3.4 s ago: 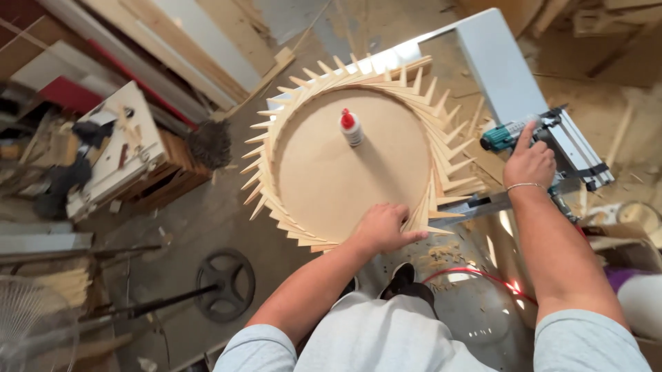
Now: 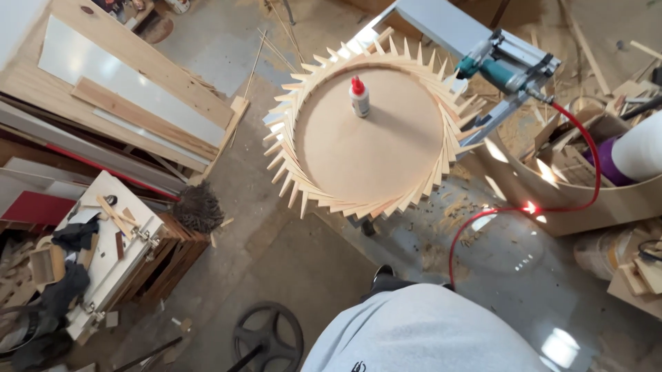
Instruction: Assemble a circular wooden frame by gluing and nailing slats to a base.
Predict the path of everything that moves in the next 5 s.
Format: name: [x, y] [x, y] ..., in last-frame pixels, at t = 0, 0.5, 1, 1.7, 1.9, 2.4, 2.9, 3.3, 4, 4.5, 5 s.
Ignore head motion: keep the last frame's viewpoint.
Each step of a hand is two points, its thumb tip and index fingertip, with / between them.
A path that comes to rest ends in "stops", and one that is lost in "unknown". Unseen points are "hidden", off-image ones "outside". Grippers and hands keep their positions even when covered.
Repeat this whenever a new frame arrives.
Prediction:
left hand: [333, 354]/[332, 362] [349, 360]/[350, 365] [402, 255]/[403, 258] [521, 344]/[519, 346] outside outside outside outside outside outside outside

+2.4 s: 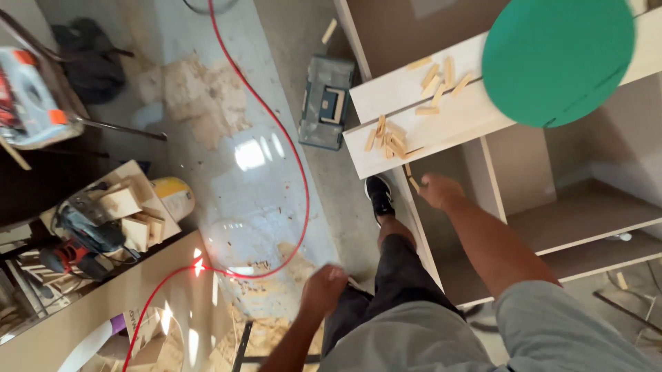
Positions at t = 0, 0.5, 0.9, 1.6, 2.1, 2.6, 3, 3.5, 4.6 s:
bunch of short wooden slats: [387, 137] [387, 137] [400, 129] [402, 122] [402, 114] [419, 98] [355, 127] outside outside
left hand: [341, 274]/[340, 279] [395, 124]/[382, 119] [393, 118]/[384, 118] [395, 126]/[372, 121] [404, 115]/[395, 118] [419, 100]/[413, 102] [353, 135]/[352, 135] outside outside
right hand: [419, 188]/[425, 181] [415, 141]/[417, 150] [417, 146]/[419, 151] [419, 129]/[428, 115] [411, 118]/[411, 114] [427, 105]/[427, 103] [370, 130]/[370, 127] outside outside

